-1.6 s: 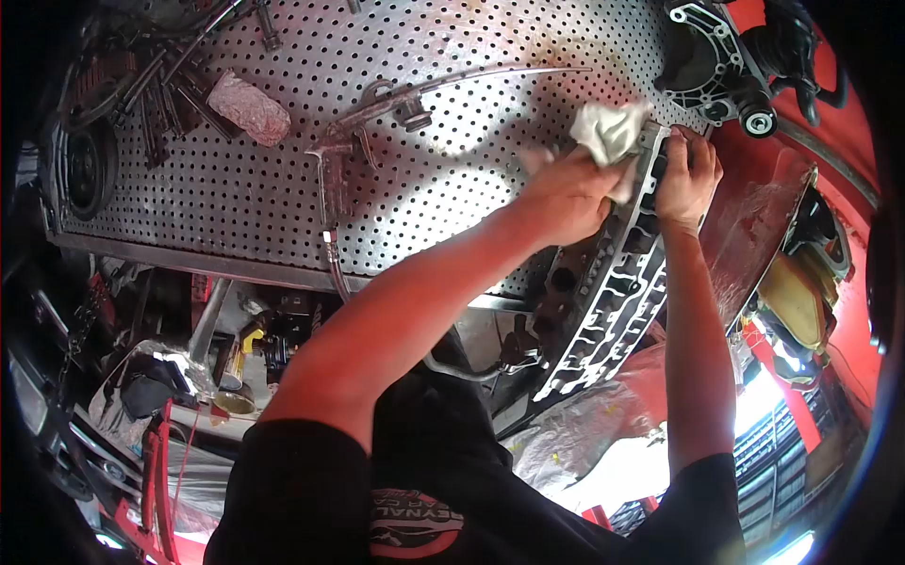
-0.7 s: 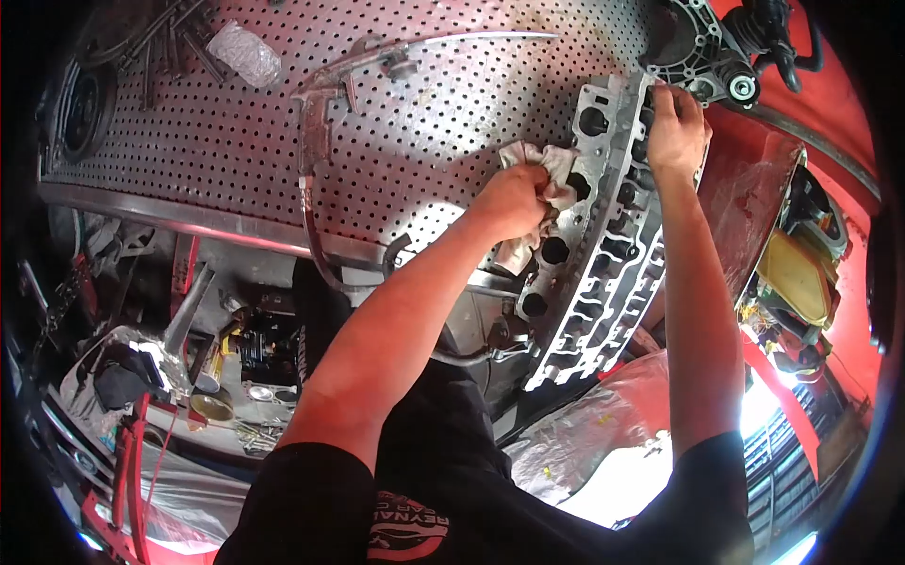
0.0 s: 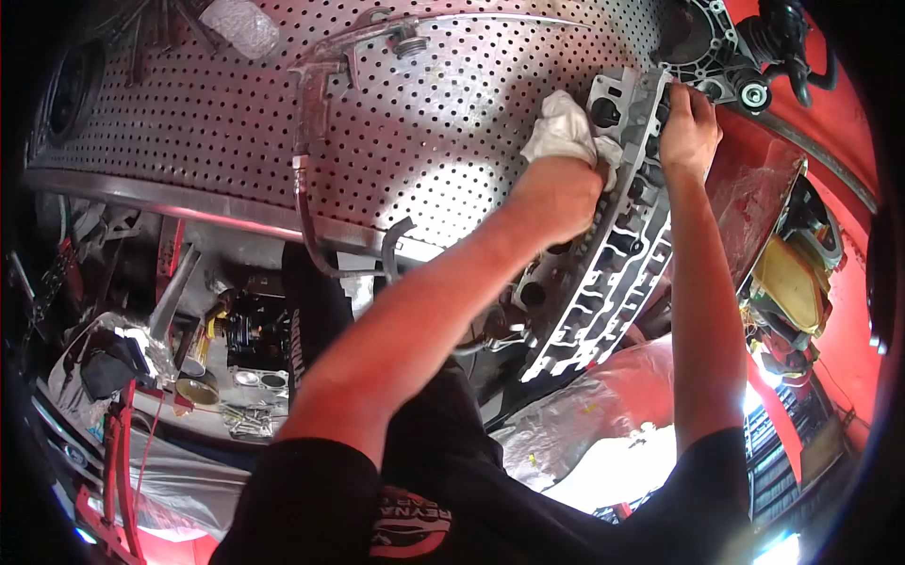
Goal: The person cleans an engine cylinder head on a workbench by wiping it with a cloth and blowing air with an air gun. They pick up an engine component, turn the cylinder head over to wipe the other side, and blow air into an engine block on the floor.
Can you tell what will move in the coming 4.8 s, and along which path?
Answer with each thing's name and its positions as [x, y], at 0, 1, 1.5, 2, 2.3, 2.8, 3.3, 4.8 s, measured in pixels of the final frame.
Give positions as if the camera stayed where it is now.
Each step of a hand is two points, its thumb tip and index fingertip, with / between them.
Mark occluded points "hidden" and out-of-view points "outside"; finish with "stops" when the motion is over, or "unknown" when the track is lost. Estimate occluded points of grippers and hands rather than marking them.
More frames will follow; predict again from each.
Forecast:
white cloth rag: [566, 134] [537, 162] [575, 153] [546, 194] [525, 123] [523, 129] [543, 216] [403, 162]
long-nozzle metal air gun: [365, 35] [365, 35] [365, 35] [365, 35] [365, 35] [365, 35] [365, 35] [316, 436]
left hand: [579, 212]/[572, 212] [581, 233]/[586, 214] [573, 230]/[589, 209] [565, 243]/[577, 215] [540, 183]/[556, 162] [537, 181]/[537, 157] [507, 257]/[529, 239] [326, 437]/[308, 426]
right hand: [674, 87]/[676, 88] [674, 78]/[682, 84] [674, 84]/[679, 88] [675, 83]/[679, 85] [674, 83]/[680, 86] [690, 97]/[679, 98] [672, 84]/[686, 76] [452, 459]/[457, 417]

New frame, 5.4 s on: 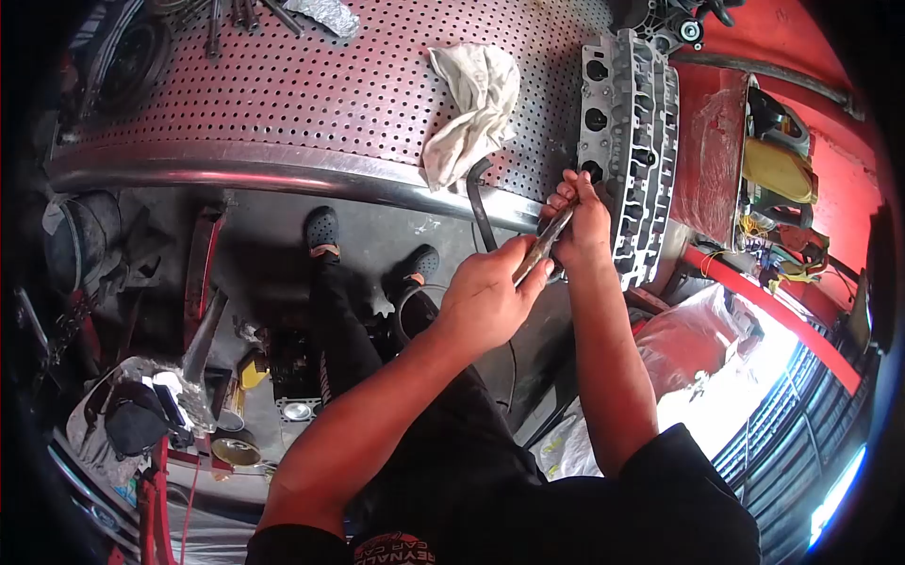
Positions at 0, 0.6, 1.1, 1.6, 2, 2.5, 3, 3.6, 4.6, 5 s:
white cloth rag: [471, 110] [471, 110] [619, 211] [546, 191] [551, 158] [554, 136] [553, 136] [500, 232] [500, 156] [540, 155]
long-nozzle metal air gun: [544, 244] [386, 162] [416, 59] [432, 59] [432, 59] [432, 59] [432, 59] [432, 59] [460, 210] [508, 194]
left hand: [550, 266]/[537, 248] [396, 203]/[398, 197] [398, 110]/[382, 47] [581, 274]/[588, 260] [576, 204]/[574, 193] [571, 182]/[564, 180] [572, 183]/[569, 179] [475, 309]/[484, 260] [492, 220]/[488, 213] [529, 194]/[517, 211]
right hand: [579, 175]/[570, 178] [511, 174]/[528, 163] [669, 230]/[655, 213] [594, 269]/[603, 230] [602, 240]/[603, 218] [616, 223]/[630, 208] [616, 224]/[627, 208] [528, 299]/[521, 268] [517, 171]/[514, 169] [555, 167]/[547, 170]

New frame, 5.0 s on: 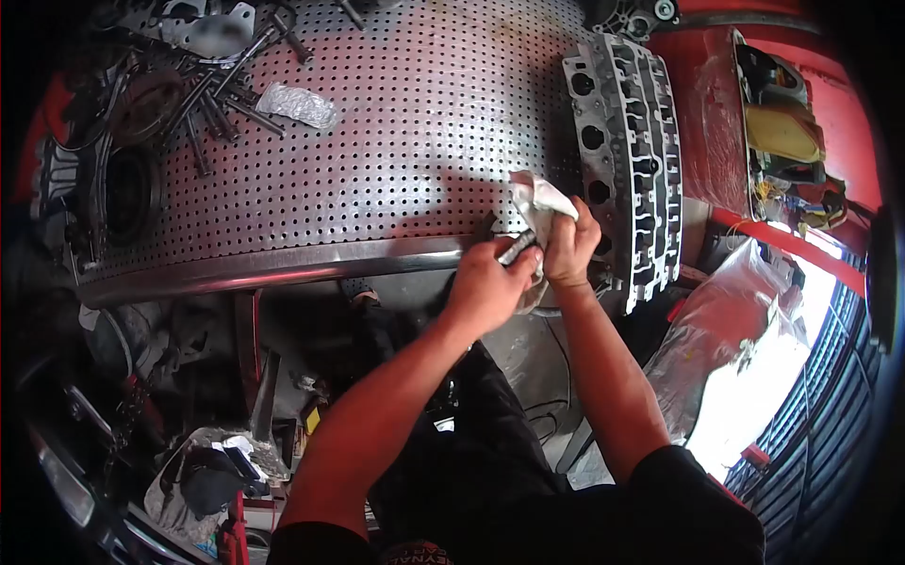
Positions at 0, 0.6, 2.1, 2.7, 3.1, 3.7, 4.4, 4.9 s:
white cloth rag: [540, 209] [504, 426] [578, 393] [567, 399] [577, 397] [556, 415] [553, 434] [597, 371]
long-nozzle metal air gun: [519, 247] [524, 239] [535, 359] [534, 315] [532, 311] [517, 355] [527, 256] [472, 389]
left hand: [537, 251]/[530, 266] [523, 256]/[516, 263] [538, 393]/[530, 385] [538, 348]/[535, 350] [529, 359]/[525, 354] [514, 379]/[506, 374] [527, 280]/[518, 283] [473, 437]/[472, 420]
right hand: [559, 211]/[551, 213] [514, 424]/[516, 423] [597, 390]/[597, 384] [581, 398]/[582, 391] [591, 393]/[592, 386] [574, 414]/[576, 408] [569, 433]/[572, 429] [613, 368]/[616, 348]

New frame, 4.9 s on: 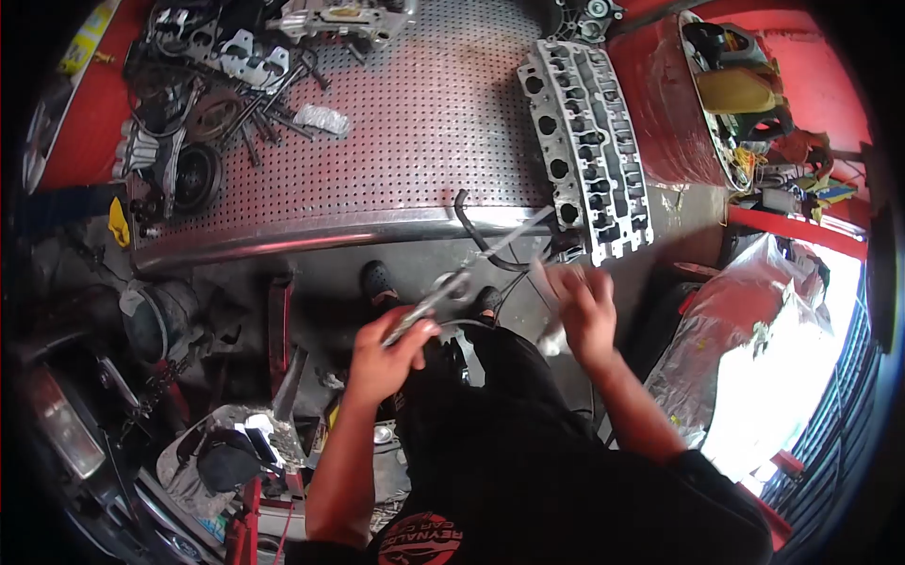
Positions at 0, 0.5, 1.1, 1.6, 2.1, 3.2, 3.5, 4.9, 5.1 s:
white cloth rag: [554, 299] [539, 213] [544, 211] [537, 277] [554, 396] [546, 362] [558, 354] [658, 249] [641, 250]
long-nozzle metal air gun: [436, 297] [341, 273] [312, 277] [428, 275] [507, 246] [514, 286] [507, 269] [618, 349] [602, 380]
left hand: [430, 326]/[434, 320] [332, 306]/[338, 296] [306, 307]/[314, 299] [421, 295]/[423, 286] [504, 260]/[497, 269] [507, 305]/[493, 304] [501, 289]/[491, 289] [637, 416]/[610, 382] [617, 434]/[602, 398]
right hand: [572, 299]/[567, 276] [546, 232]/[548, 211] [548, 224]/[551, 218] [512, 290]/[505, 286] [564, 418]/[562, 411] [553, 371]/[568, 365] [564, 358]/[568, 353] [648, 240]/[637, 219] [631, 222]/[617, 220]

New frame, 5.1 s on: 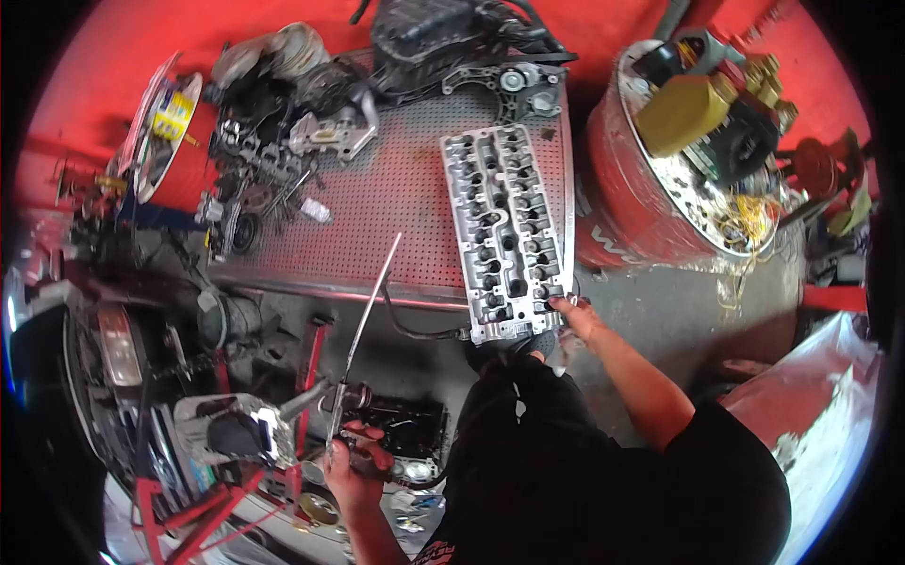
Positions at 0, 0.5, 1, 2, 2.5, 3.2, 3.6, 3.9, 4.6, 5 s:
white cloth rag: [571, 336] [551, 336] [431, 346] [553, 226] [523, 243] [523, 228] [525, 224] [525, 223] [524, 227] [441, 310]
long-nozzle metal air gun: [339, 403] [329, 452] [351, 484] [493, 497] [466, 452] [529, 367] [522, 361] [509, 363] [527, 370] [537, 401]
aluminium cylinder head: [502, 230] [508, 225] [433, 232] stops
left hand: [326, 443]/[352, 424] [328, 486]/[346, 466] [353, 516]/[368, 493] [514, 521]/[510, 499] [486, 466]/[478, 450] [545, 373]/[534, 374] [531, 364]/[529, 364] [517, 364]/[521, 365] [534, 375]/[532, 375] [554, 408]/[546, 404]
right hand: [547, 303]/[552, 303] [551, 306]/[549, 309] [447, 317]/[439, 323] [549, 204]/[540, 209] [542, 258]/[527, 252] [529, 238]/[522, 225] [531, 231]/[522, 218] [531, 232]/[522, 218] [530, 234]/[520, 224] [462, 303]/[441, 300]

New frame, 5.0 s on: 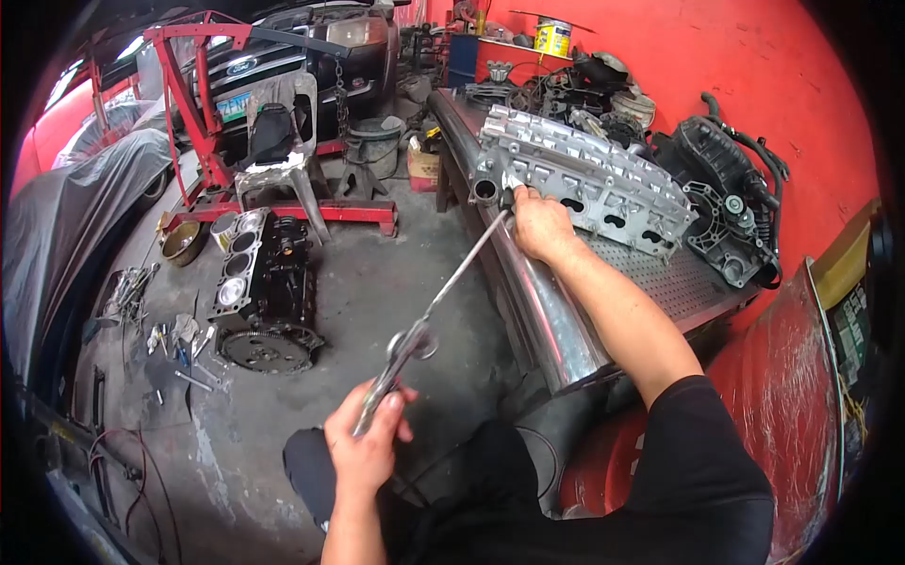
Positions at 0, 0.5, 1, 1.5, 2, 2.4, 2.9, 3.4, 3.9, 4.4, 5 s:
white cloth rag: [512, 195] [502, 204] [508, 204] [603, 268] [579, 255] [566, 239] [553, 224] [577, 239] [591, 226] [549, 222] [659, 232]
long-nozzle metal air gun: [407, 346] [407, 352] [466, 329] [563, 267] [562, 276] [533, 270] [445, 315] [432, 339] [372, 335] [357, 336] [386, 337]
left hand: [395, 396]/[398, 384] [395, 397]/[396, 385] [462, 385]/[450, 370] [562, 288]/[545, 283] [561, 298]/[539, 296] [528, 295]/[514, 298] [432, 363]/[432, 356] [416, 382]/[417, 372] [362, 376]/[369, 368] [348, 370]/[354, 365] [375, 371]/[381, 363]
right hand: [527, 221]/[523, 194] [503, 228]/[512, 195] [513, 240]/[511, 218] [608, 278]/[615, 256] [589, 270]/[591, 252] [574, 249]/[570, 230] [559, 230]/[563, 217] [577, 235]/[575, 222] [634, 189]/[635, 193] [564, 228]/[560, 210] [678, 206]/[689, 187]

